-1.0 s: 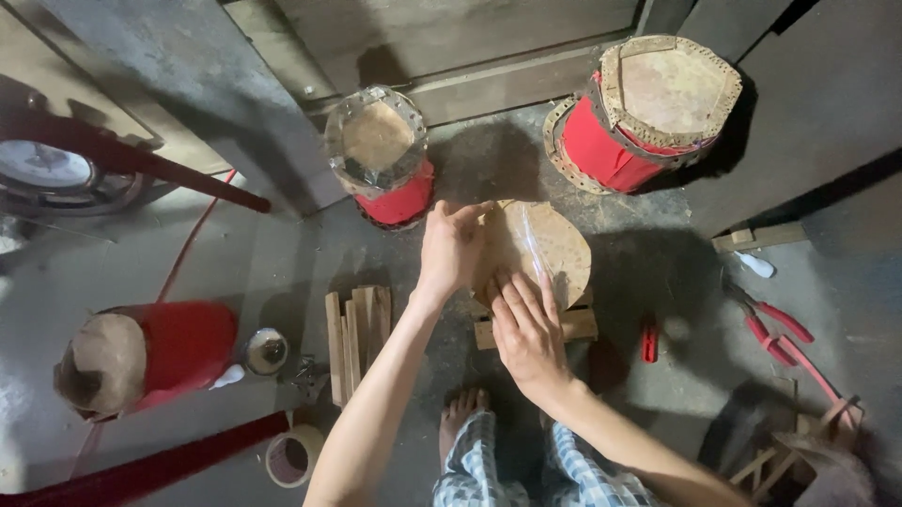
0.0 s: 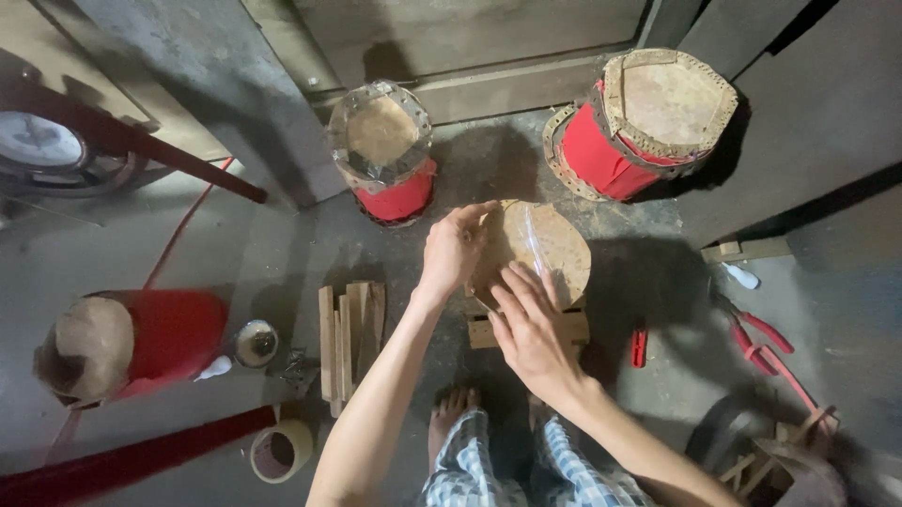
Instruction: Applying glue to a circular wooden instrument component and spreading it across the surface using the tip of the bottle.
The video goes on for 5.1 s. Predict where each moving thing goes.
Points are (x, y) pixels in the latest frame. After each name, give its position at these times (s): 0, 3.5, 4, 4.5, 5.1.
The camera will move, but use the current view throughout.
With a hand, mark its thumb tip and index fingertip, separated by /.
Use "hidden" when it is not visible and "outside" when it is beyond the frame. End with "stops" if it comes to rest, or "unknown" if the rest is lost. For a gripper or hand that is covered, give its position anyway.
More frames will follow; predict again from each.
right hand: (493, 312)/(492, 288) outside/(799, 491) unknown

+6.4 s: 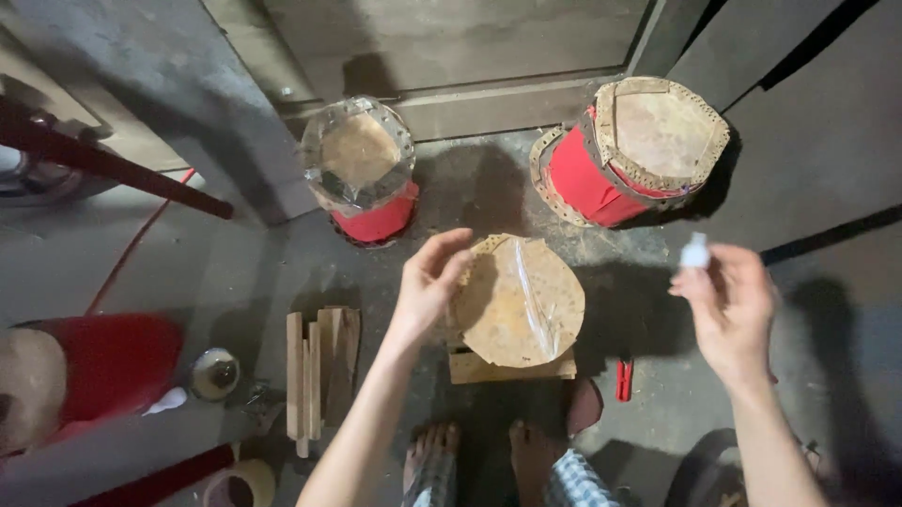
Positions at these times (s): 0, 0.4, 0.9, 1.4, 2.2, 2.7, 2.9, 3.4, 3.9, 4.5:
small white glue bottle: (695, 256) (558, 257) (509, 241) (497, 238) (487, 242) (492, 243) (490, 244) (493, 244) (502, 238) (557, 254)
right hand: (686, 279)/(701, 254) (560, 262)/(553, 239) (515, 240)/(517, 231) (504, 236)/(510, 228) (495, 240)/(499, 234) (497, 239)/(501, 232) (498, 241)/(500, 233) (501, 239)/(503, 234) (512, 235)/(512, 227) (566, 247)/(563, 243)

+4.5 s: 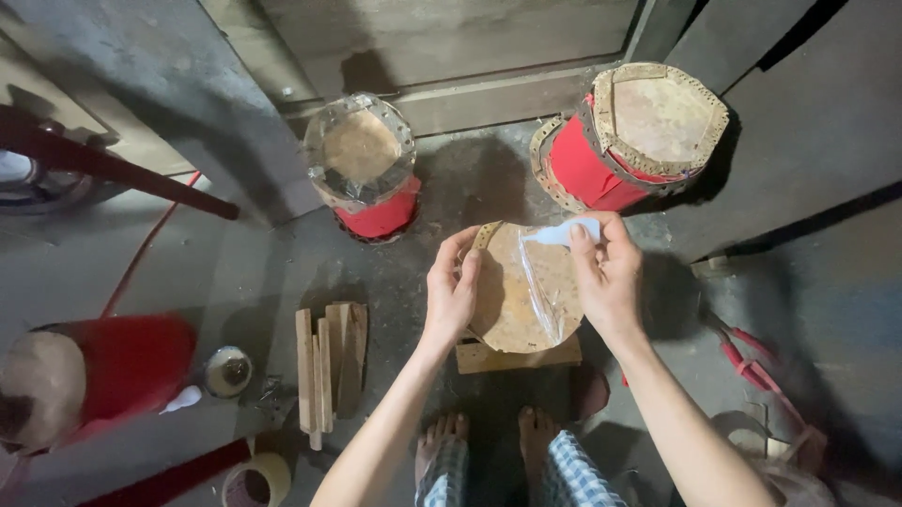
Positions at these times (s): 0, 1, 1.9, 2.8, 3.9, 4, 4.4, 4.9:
small white glue bottle: (568, 232) (521, 207) (500, 213) stops
right hand: (576, 229)/(573, 226) (505, 222)/(520, 206) (500, 225)/(503, 214) (498, 223)/(500, 213) (497, 227)/(500, 219) (497, 228)/(501, 219) (503, 222)/(505, 213) (497, 227)/(501, 218)

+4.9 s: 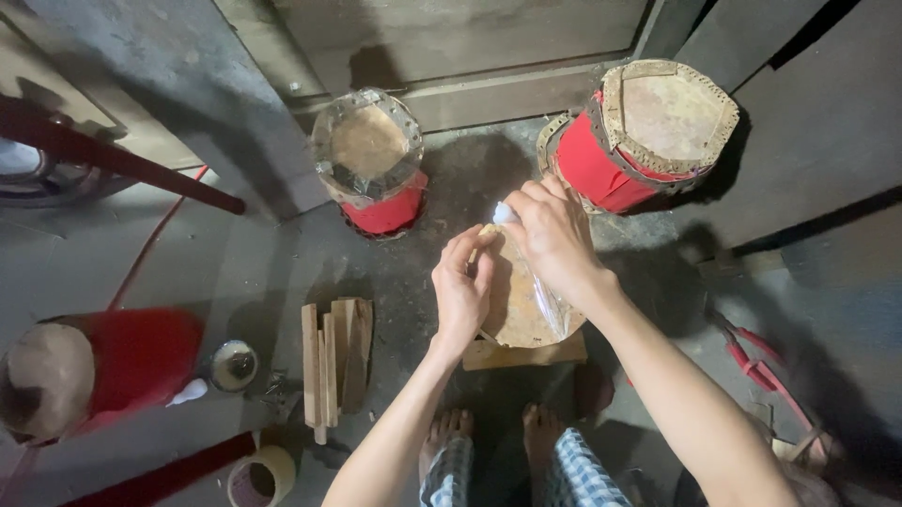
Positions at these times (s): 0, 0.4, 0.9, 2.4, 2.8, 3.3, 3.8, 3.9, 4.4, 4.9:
small white glue bottle: (505, 213) (504, 213) (503, 212) (503, 212) (502, 212) (566, 213) (583, 237) (575, 238) (522, 206) (519, 204)
left hand: (485, 250)/(495, 235) (486, 249)/(495, 234) (487, 249)/(495, 234) (485, 249)/(496, 233) (487, 247)/(496, 233) (485, 257)/(493, 231) (481, 237)/(479, 212) (488, 234)/(488, 213) (489, 235)/(492, 222) (489, 235)/(489, 224)
right hand: (505, 222)/(510, 213) (504, 223)/(510, 216) (506, 222)/(511, 215) (506, 222)/(512, 215) (505, 222)/(511, 214) (550, 227)/(561, 216) (563, 252)/(568, 241) (555, 250)/(558, 236) (521, 217)/(517, 204) (516, 216)/(518, 203)

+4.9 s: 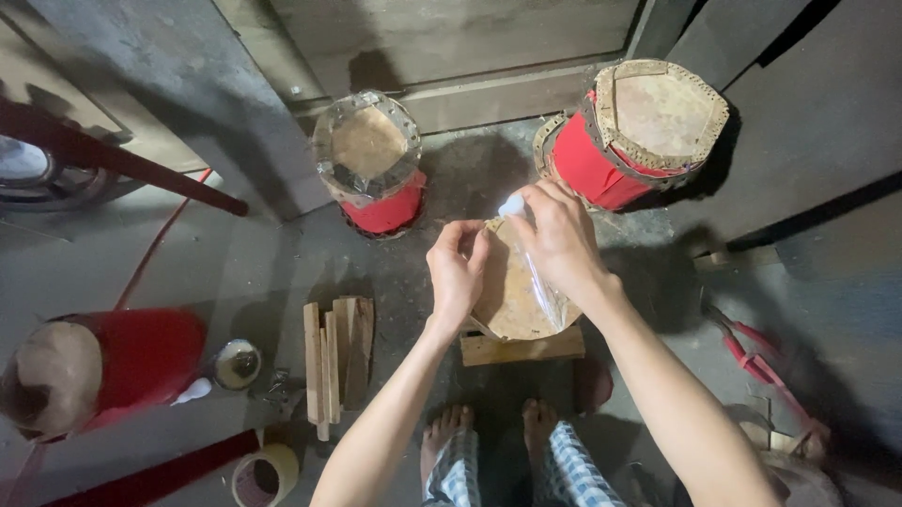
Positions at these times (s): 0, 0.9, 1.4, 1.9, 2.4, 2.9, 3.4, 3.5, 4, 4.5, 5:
small white glue bottle: (513, 206) (501, 209) (499, 208) (501, 209) (498, 217) (504, 207) (502, 205) (502, 206) (504, 206) (503, 212) (525, 199)
right hand: (510, 218)/(512, 205) (505, 220)/(509, 213) (503, 220)/(508, 211) (505, 219)/(508, 209) (503, 231)/(509, 224) (504, 215)/(510, 207) (506, 215)/(511, 210) (506, 216)/(511, 211) (505, 217)/(513, 211) (507, 221)/(511, 212) (521, 211)/(523, 205)

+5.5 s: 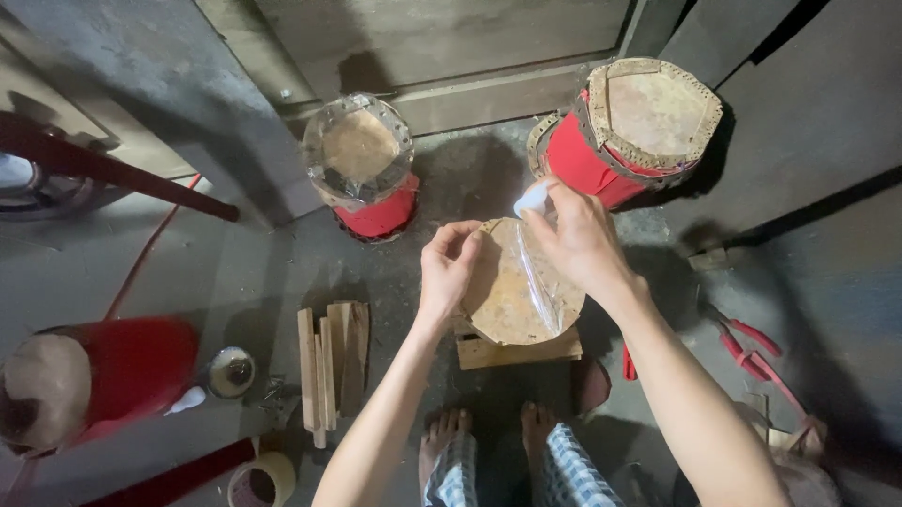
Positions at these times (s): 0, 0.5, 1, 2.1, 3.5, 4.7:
small white glue bottle: (533, 200) (527, 207) (527, 209) (504, 224) (572, 230) (600, 289)
perforated wooden rim strip: (482, 230) (478, 226) (478, 226) (475, 228) (437, 273) (476, 223)
left hand: (481, 238)/(482, 228) (477, 234)/(480, 231) (477, 234)/(478, 230) (473, 235)/(475, 231) (429, 278)/(441, 276) (471, 226)/(480, 228)
right hand: (522, 215)/(528, 202) (535, 218)/(533, 210) (528, 216)/(529, 203) (519, 214)/(515, 212) (598, 209)/(559, 215) (627, 277)/(614, 269)

